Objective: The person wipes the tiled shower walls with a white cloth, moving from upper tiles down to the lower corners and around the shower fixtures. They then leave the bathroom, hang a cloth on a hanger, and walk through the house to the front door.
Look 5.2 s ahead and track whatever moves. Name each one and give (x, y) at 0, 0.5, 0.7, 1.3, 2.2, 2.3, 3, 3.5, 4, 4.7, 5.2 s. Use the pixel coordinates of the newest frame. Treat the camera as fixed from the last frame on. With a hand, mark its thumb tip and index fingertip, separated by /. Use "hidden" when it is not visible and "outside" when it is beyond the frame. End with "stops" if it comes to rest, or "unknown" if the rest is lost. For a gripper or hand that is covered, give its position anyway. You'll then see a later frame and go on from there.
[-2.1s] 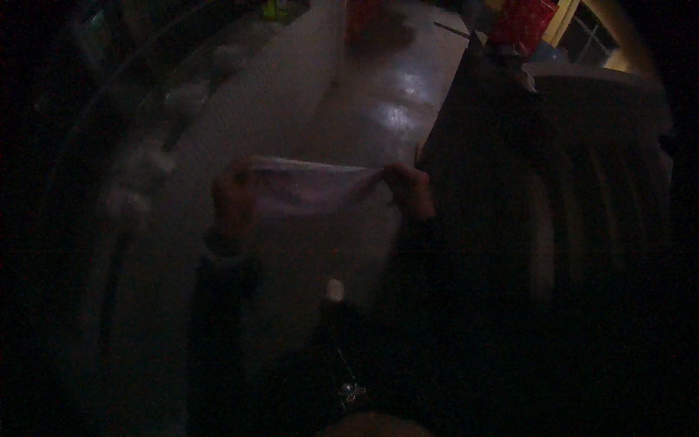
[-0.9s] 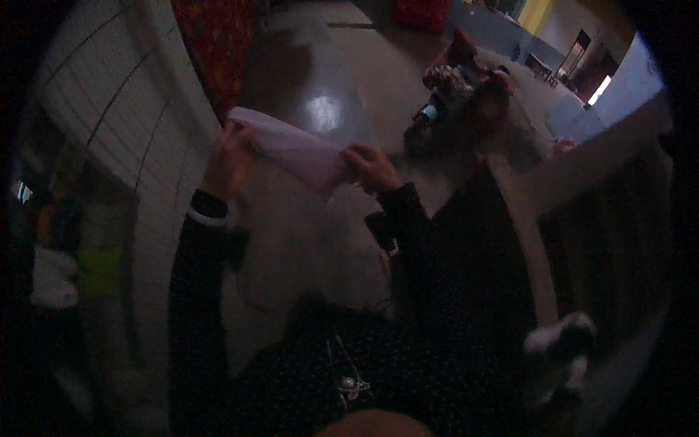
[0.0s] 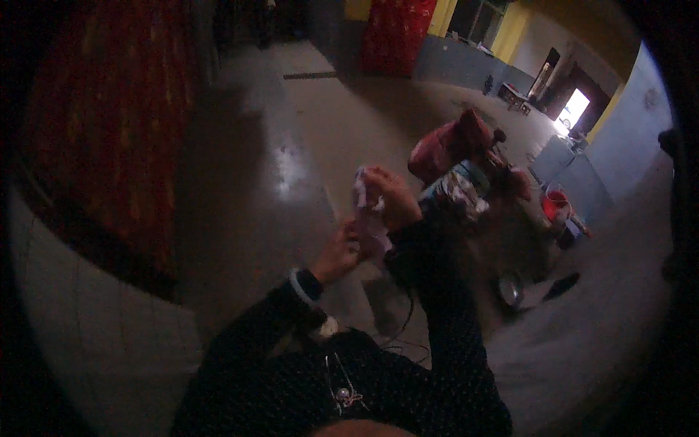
lavender underwear: (369, 216) (312, 110) (308, 94) (305, 53) (317, 44) (312, 42) (299, 40) (298, 24) (302, 17) (381, 30) (384, 48)
left hand: (358, 233)/(361, 229) (297, 103)/(298, 105) (302, 82)/(301, 83) (291, 53)/(290, 52) (297, 48)/(297, 49) (292, 43)/(292, 46) (282, 41)/(281, 42) (283, 17)/(283, 19) (294, 12)/(292, 13) (351, 15)/(346, 16) (380, 42)/(376, 46)
right hand: (365, 171)/(359, 176) (337, 93)/(338, 98) (328, 81)/(331, 85) (322, 48)/(321, 48) (333, 35)/(333, 36) (327, 36)/(327, 37) (311, 31)/(311, 33) (315, 13)/(312, 17) outside outside outside

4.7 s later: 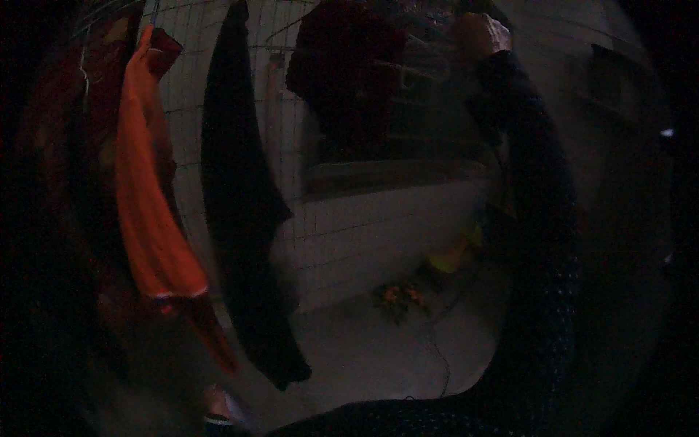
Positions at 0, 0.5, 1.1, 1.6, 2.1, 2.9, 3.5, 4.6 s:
lavender underwear: (238, 413) (242, 427) (268, 383) (268, 405) (251, 393) (245, 358) (271, 366) (306, 381)
purple wire hanger: hidden (455, 115) (423, 315) (345, 349) (322, 372) (286, 358) (294, 353) (308, 376)
left hand: (223, 334)/(223, 327) (216, 408)/(215, 402) (250, 364)/(243, 368) (241, 384)/(239, 377) (225, 371)/(219, 371) (263, 385)/(238, 387) (258, 405)/(263, 397) (271, 393)/(252, 387)
right hand: (454, 28)/(461, 23) (462, 132)/(465, 128) (415, 304)/(411, 299) (355, 357)/(359, 359) (338, 366)/(342, 366) (307, 357)/(313, 361) (307, 341)/(311, 349) (306, 367)/(312, 370)

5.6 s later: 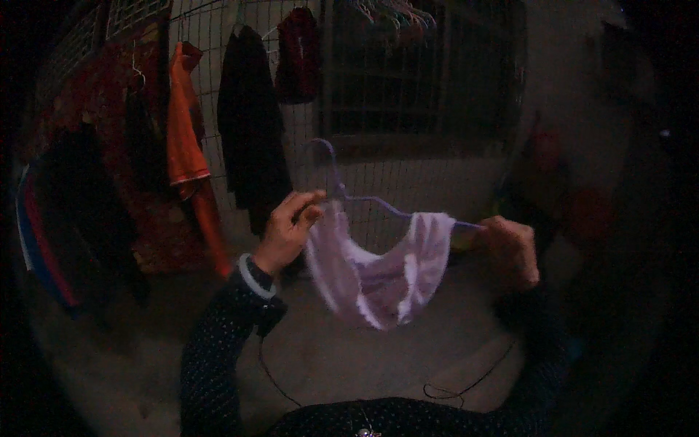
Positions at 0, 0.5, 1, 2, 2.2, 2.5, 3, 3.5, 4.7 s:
lavender underwear: (379, 275) (373, 106) (347, 44) (397, 25) (395, 29) (390, 19) (405, 42) (480, 48) (508, 82)
purple wire hanger: (377, 210) (390, 65) (359, 11) (408, 0) (408, 3) outside (416, 17) (496, 24) (521, 63)
black garment on green hanger: (251, 126) (251, 126) (251, 126) (225, 114) stops
dark red underwear on hanger: (298, 57) (298, 57) (298, 57) (298, 57) (298, 57) (324, 42) (319, 49) (426, 83) (481, 102)
left hand: (316, 208)/(320, 199) (303, 97)/(292, 79) (288, 134)/(281, 103) (292, 161)/(282, 137) (330, 85)/(292, 56) (312, 26)/(299, 18) (278, 26)/(279, 18) (409, 36)/(415, 32) (466, 56)/(455, 47)
right hand: (481, 233)/(481, 231) (474, 77)/(477, 82) (400, 13)/(408, 9) (449, 5)/(458, 1) (448, 9)/(457, 7) outside (467, 30)/(467, 25) (549, 46)/(548, 40) (537, 84)/(539, 78)

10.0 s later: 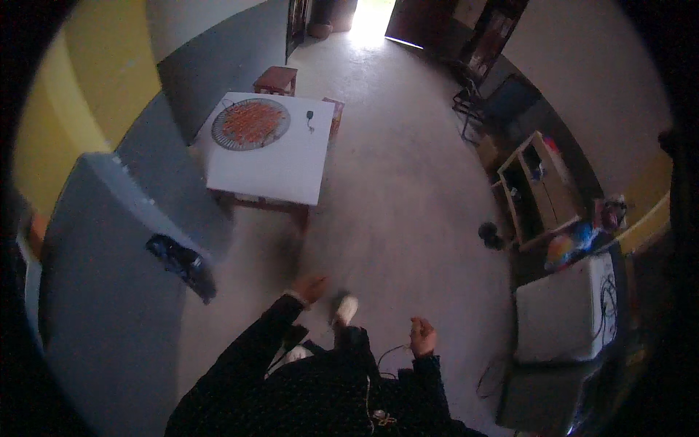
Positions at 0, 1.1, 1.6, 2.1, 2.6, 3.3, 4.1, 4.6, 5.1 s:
black key fob with keys: (310, 116) (305, 117) (331, 170) (355, 346) outside hidden hidden hidden hidden
left hand: (328, 281)/(326, 279) (311, 126)/(306, 123) (336, 183)/(328, 182) (339, 354)/(331, 358) outside unknown
right hand: (415, 321)/(412, 320) (412, 155)/(413, 161) (396, 155)/(396, 156) (325, 231)/(322, 232) (215, 376)/(215, 372) (132, 423)/(134, 419) (125, 423)/(127, 420) (140, 421)/(140, 417) outside/(140, 430)

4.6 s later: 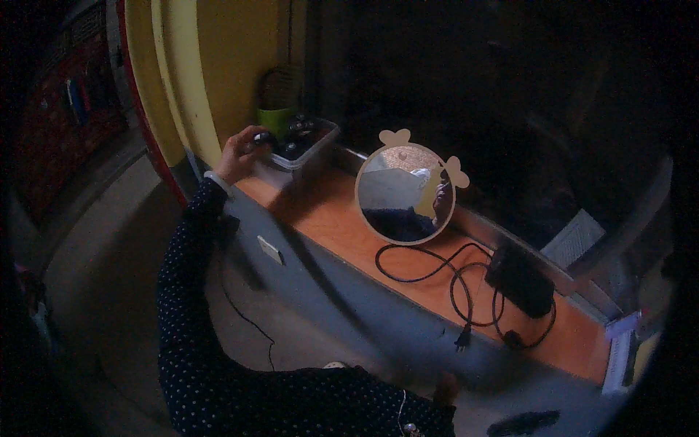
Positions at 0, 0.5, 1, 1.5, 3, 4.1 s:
left hand: (265, 149)/(269, 133) (268, 153)/(270, 129) (342, 296)/(345, 283) outside unknown
right hand: (443, 376)/(444, 374) (431, 381)/(437, 377) (449, 420)/(457, 414) outside unknown

